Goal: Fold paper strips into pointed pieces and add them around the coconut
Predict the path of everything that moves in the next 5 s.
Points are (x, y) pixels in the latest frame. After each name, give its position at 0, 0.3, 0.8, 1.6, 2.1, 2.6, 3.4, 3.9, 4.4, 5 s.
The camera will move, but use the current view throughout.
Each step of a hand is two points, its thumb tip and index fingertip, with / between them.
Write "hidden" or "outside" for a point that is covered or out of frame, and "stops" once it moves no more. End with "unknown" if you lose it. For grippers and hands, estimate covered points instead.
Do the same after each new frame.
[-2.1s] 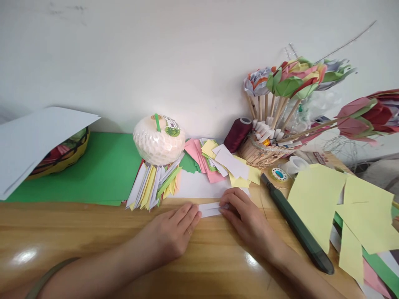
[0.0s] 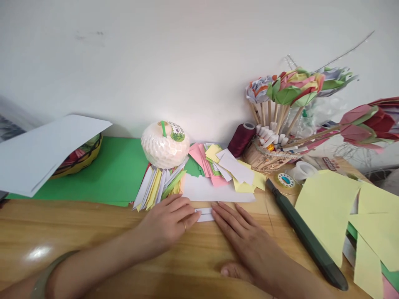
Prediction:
narrow folded white paper strip: (206, 214) (207, 214) (210, 221) (212, 220) (211, 228) (212, 230) (151, 186) stops
white rectangular paper strip: (236, 168) (236, 168) (236, 168) (236, 168) (236, 168) (236, 168) (236, 168) (237, 169) (244, 182) (210, 229)
left hand: (194, 218)/(199, 216) (200, 224)/(205, 220) (208, 225)/(202, 228) (199, 214)/(199, 217) (211, 224)/(206, 229) (200, 229)/(200, 237) (143, 193)/(147, 177) (140, 189)/(147, 180) (177, 221)/(187, 215) (198, 237)/(200, 237)
right hand: (217, 275)/(209, 214) (216, 263)/(209, 213) (222, 231)/(215, 230) (222, 218)/(221, 220) (215, 228)/(213, 235) (230, 236)/(218, 237) (245, 205)/(243, 216) (249, 183)/(246, 178) (241, 190)/(236, 190) (227, 233)/(223, 239)

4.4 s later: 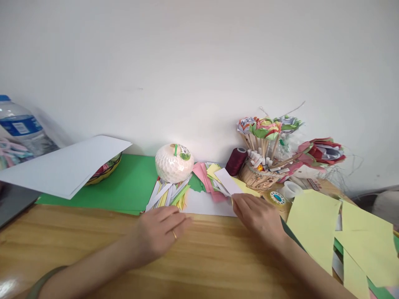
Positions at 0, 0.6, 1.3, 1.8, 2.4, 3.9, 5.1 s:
white rectangular paper strip: (239, 198) (210, 238) (209, 237) (207, 234) (207, 235) (222, 230) (227, 237)
left hand: (184, 225)/(192, 221) (201, 242)/(202, 245) (189, 235)/(192, 244) (190, 226)/(190, 241) (192, 228)/(190, 240) (196, 253)/(203, 252) (197, 247)/(202, 238)
right hand: (237, 204)/(233, 204) (226, 243)/(222, 249) (226, 232)/(227, 235) (225, 231)/(229, 239) (225, 232)/(230, 243) (233, 293)/(230, 230) (251, 254)/(241, 239)

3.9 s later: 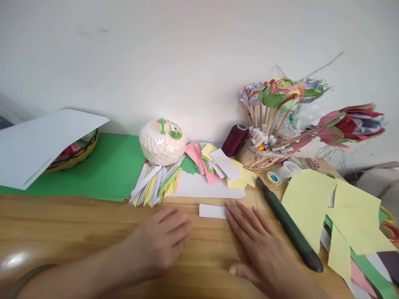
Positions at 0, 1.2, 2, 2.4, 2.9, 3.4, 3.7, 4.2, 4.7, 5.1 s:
white rectangular paper strip: (218, 213) (221, 218) (218, 196) (213, 198) (203, 201) (198, 195) (199, 198) (200, 202) stops
left hand: (189, 239)/(197, 236) (191, 232)/(197, 222) (216, 218)/(227, 210) (206, 210)/(207, 209) (188, 229)/(194, 221) (184, 223)/(191, 218) (182, 217)/(190, 215) (184, 221)/(187, 220) (183, 225)/(186, 225) (187, 226)/(189, 222)
right hand: (227, 269)/(226, 212) (247, 234)/(237, 220) (230, 225)/(214, 207) (217, 211)/(213, 217) (209, 216)/(203, 219) (205, 216)/(199, 209) (208, 216)/(196, 210) (200, 218)/(198, 227) (201, 213)/(201, 223) (201, 214)/(201, 220)

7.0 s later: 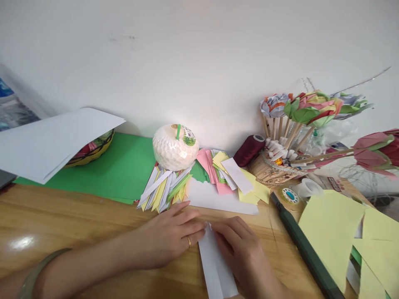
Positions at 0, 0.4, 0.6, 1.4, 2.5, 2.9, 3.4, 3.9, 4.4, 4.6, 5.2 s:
white rectangular paper strip: (216, 262) (216, 265) (216, 265) (216, 264) (216, 244) (211, 219) (212, 218) (211, 218) (211, 218) (211, 218) (215, 258)
left hand: (194, 240)/(207, 232) (193, 240)/(206, 232) (193, 239)/(206, 232) (192, 240)/(205, 235) (192, 266)/(206, 258) (196, 246)/(204, 239) (197, 244)/(202, 238) (196, 245)/(205, 239) (196, 249)/(203, 240) (196, 247)/(205, 236) (197, 242)/(204, 236)
right hand: (221, 230)/(210, 230) (220, 242)/(208, 234) (220, 244)/(208, 236) (221, 241)/(208, 233) (229, 271)/(215, 266) (222, 234)/(214, 235) (216, 233)/(215, 241) (215, 229)/(217, 240) (217, 229)/(216, 232) (224, 232)/(214, 236) (222, 234)/(216, 234)

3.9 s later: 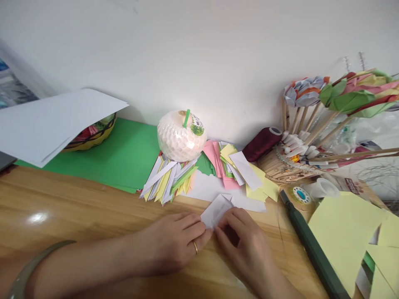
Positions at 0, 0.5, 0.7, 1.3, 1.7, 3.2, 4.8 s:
white rectangular paper strip: (216, 213) (216, 213) (217, 213) (220, 255) (221, 255) (219, 257) (222, 202)
left hand: (200, 240)/(209, 233) (199, 242)/(207, 234) (200, 241)/(209, 230) (202, 237)/(209, 231) (201, 237)/(209, 230) (201, 238)/(209, 232) (208, 209)/(201, 212)
right hand: (220, 224)/(222, 236) (222, 224)/(221, 228) (230, 228)/(219, 231) (229, 231)/(222, 230) (225, 224)/(220, 229) (236, 249)/(224, 244) (239, 211)/(234, 217)

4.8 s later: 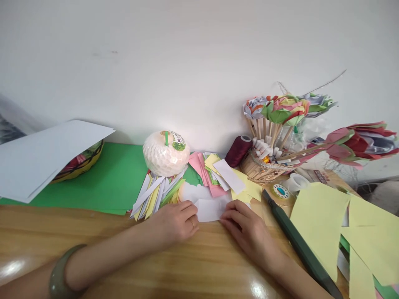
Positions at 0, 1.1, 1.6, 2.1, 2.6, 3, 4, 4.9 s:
white rectangular paper strip: (209, 209) (210, 209) (210, 210) (208, 210) (209, 210) (211, 207) (206, 229) (209, 224)
left hand: (197, 218)/(191, 223) (196, 212)/(197, 224) (196, 212)/(198, 225) (196, 211)/(198, 223) (192, 212)/(196, 218) (198, 219)/(204, 220) (203, 225)/(209, 222) (194, 231)/(192, 235)
right hand: (225, 216)/(221, 222) (222, 209)/(224, 218) (220, 208)/(223, 216) (221, 207)/(223, 216) (224, 212)/(225, 216) (226, 213)/(226, 217) (227, 233)/(210, 230) (225, 226)/(216, 228)

